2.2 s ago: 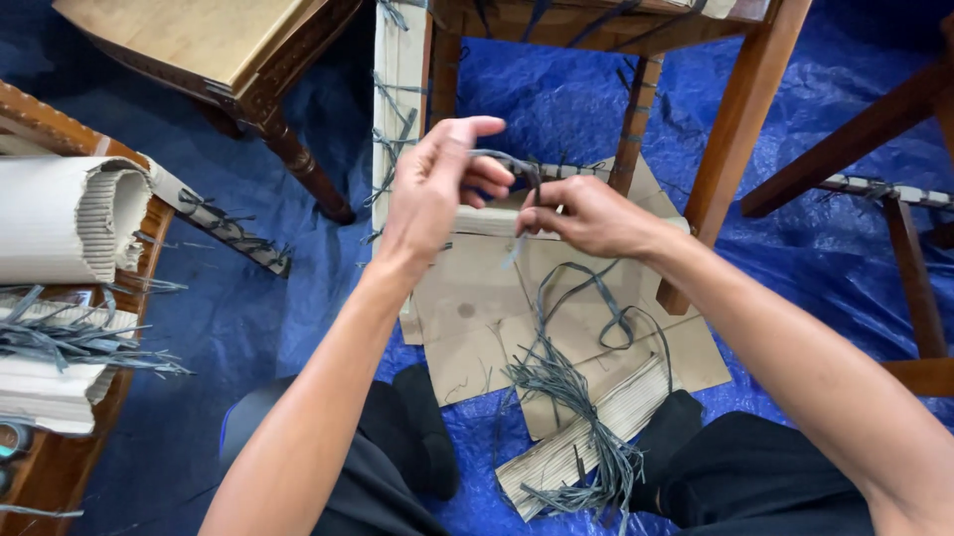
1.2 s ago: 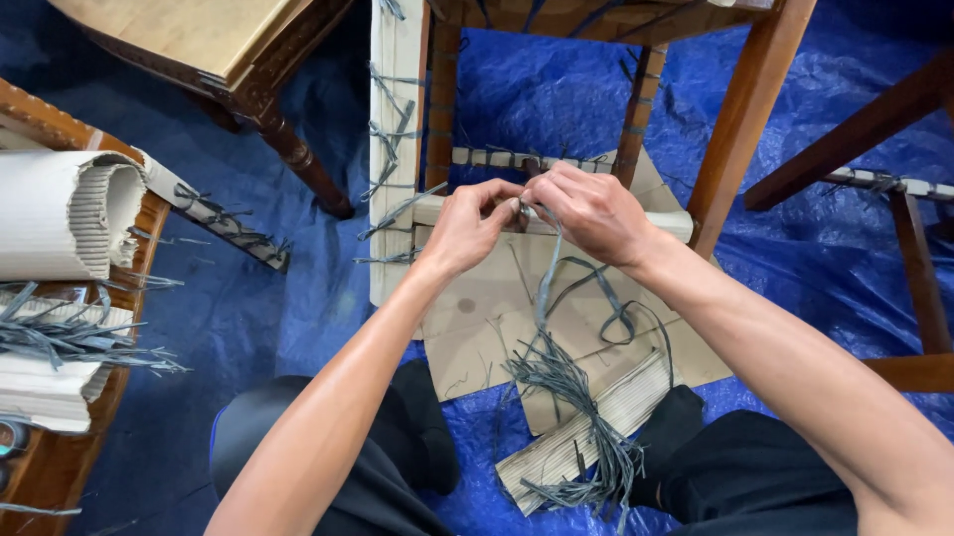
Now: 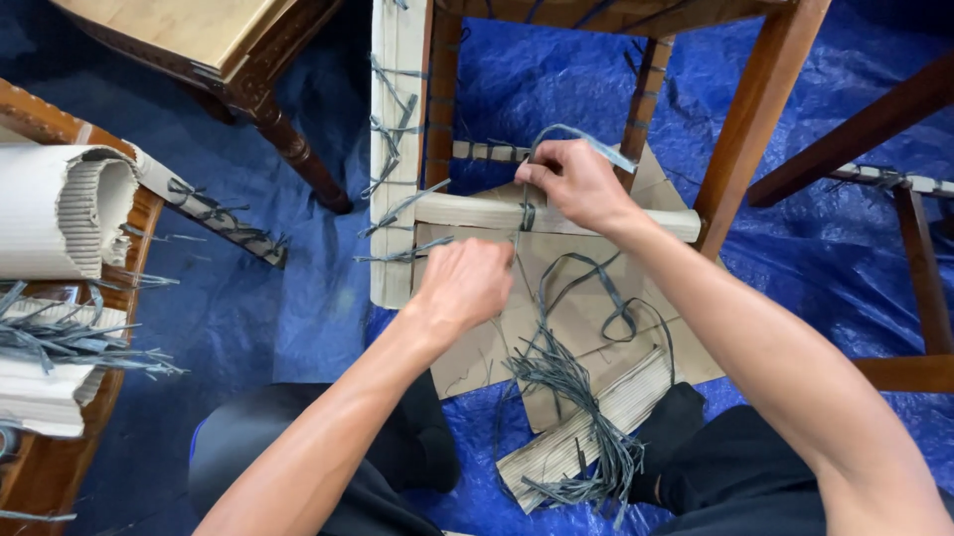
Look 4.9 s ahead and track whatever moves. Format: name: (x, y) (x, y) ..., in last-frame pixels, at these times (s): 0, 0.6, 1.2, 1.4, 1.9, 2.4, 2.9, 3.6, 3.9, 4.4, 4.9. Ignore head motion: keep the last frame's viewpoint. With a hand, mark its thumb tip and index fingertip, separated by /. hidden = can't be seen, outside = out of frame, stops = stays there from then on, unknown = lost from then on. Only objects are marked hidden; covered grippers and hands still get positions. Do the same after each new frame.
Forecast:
bundle of grey raffia strings: (587, 412) (587, 412) (587, 412) (587, 412) (587, 412) (587, 412) (582, 394) (538, 312) (533, 313) (536, 315) (553, 408)
grey raffia string: hidden hidden hidden hidden hidden hidden hidden hidden hidden (507, 248) (508, 209)
left hand: (494, 266)/(498, 264) (519, 163)/(518, 158) (517, 205)/(511, 174) (514, 199)/(510, 177) (484, 207)/(490, 206) (504, 207)/(500, 181) (500, 204)/(493, 188) (473, 259)/(485, 243) (503, 255)/(494, 244) (498, 223)/(491, 222) (445, 131)/(438, 145)
right hand: (523, 169)/(533, 173) (521, 200)/(522, 209) (533, 212)/(528, 201) (533, 199)/(533, 185) (541, 185)/(546, 179) (609, 161)/(616, 169) (570, 398)/(591, 371) (529, 316)/(537, 307) (521, 312)/(527, 307) (527, 316)/(534, 306) (556, 399)/(559, 381)

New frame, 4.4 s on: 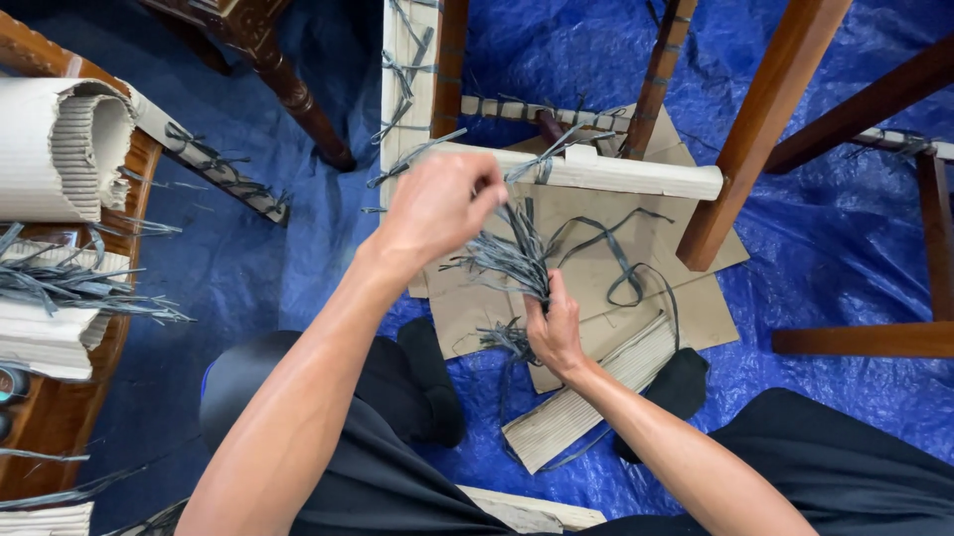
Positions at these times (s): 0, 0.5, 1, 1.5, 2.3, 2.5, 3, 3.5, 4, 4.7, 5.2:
bundle of grey raffia strings: (538, 287) (554, 382) (556, 368) stops
grey raffia string: (510, 217) (511, 174) (506, 199) (482, 251) (495, 217) (495, 206) (502, 143) (496, 179) (489, 209) (486, 184) (489, 186)
left hand: (500, 192)/(494, 191) (446, 89)/(438, 104) (481, 142)/(465, 148) (483, 182)/(490, 163) (506, 157)/(497, 154) (495, 165)/(491, 159) (493, 178)/(494, 174) (499, 154)/(480, 153) (498, 157)/(485, 152) (484, 192)/(468, 201) (485, 209)/(461, 198)
right hand: (529, 291)/(536, 281) (556, 375)/(560, 357) (492, 255)/(505, 222) (487, 268)/(468, 267) (492, 207)/(486, 219) (487, 218)/(478, 235) (517, 65)/(503, 92) (506, 219)/(510, 193) (488, 253)/(477, 263) (507, 203)/(499, 198) (497, 145)/(497, 141)

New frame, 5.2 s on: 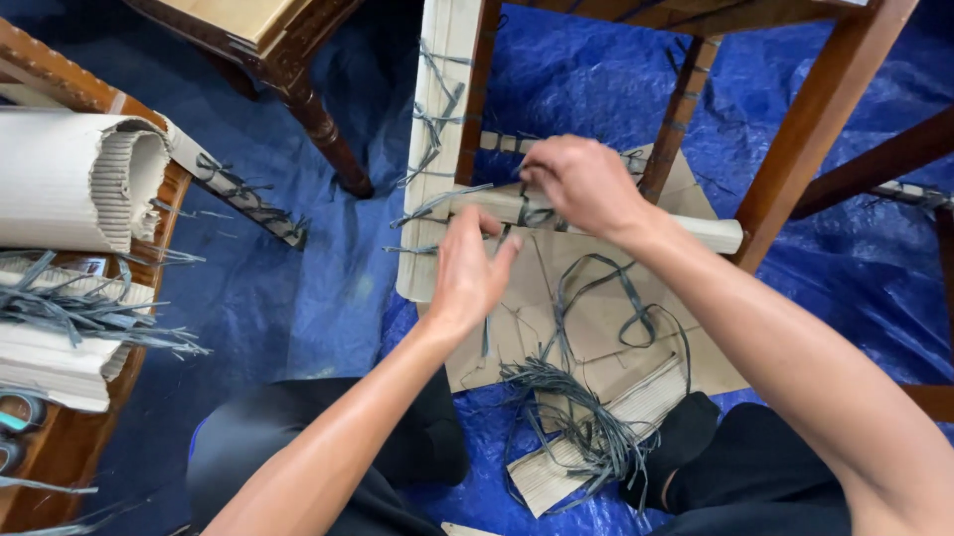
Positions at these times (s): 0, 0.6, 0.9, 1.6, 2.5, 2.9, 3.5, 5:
left hand: (514, 240)/(491, 228) (499, 270)/(494, 283) (484, 218)/(478, 234) (520, 216)/(525, 197) (496, 254)/(491, 251) (499, 253)/(490, 252) (525, 180)/(510, 187) (518, 187)/(525, 177)
right hand: (529, 178)/(529, 174) (529, 132)/(539, 143) (517, 186)/(522, 187) (535, 220)/(532, 216) (549, 163)/(557, 159) (537, 186)/(547, 194) (530, 191)/(526, 192) (534, 196)/(543, 181)

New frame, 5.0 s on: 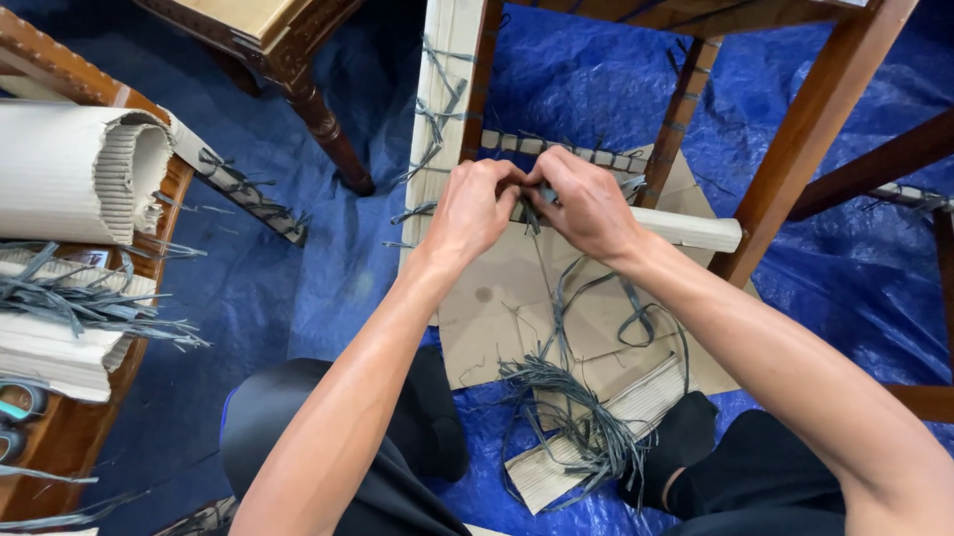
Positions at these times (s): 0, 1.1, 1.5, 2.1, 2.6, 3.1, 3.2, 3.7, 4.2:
bundle of grey raffia strings: (581, 399) (581, 399) (581, 399) (557, 344) (560, 348) (576, 349) (573, 352) (608, 451) (587, 464)
grey raffia string: (529, 208) (545, 196) stops
grey raffia string: hidden hidden hidden hidden hidden (503, 270) (507, 267) (487, 263) (497, 251)
left hand: (514, 185)/(521, 175) (509, 191)/(507, 173) (512, 175)/(514, 155) (503, 228)/(509, 229) (471, 255)/(503, 234) (473, 248)/(481, 250) (472, 237)/(483, 239) (429, 196)/(428, 195) (433, 204)/(428, 198)
right hand: (530, 194)/(539, 179) (551, 169)/(564, 159) (559, 369)/(584, 351) (546, 343)/(551, 335) (543, 334)/(553, 327) (552, 334)/(556, 325) (558, 343)/(560, 331) (607, 416)/(609, 371) (792, 413)/(795, 417)

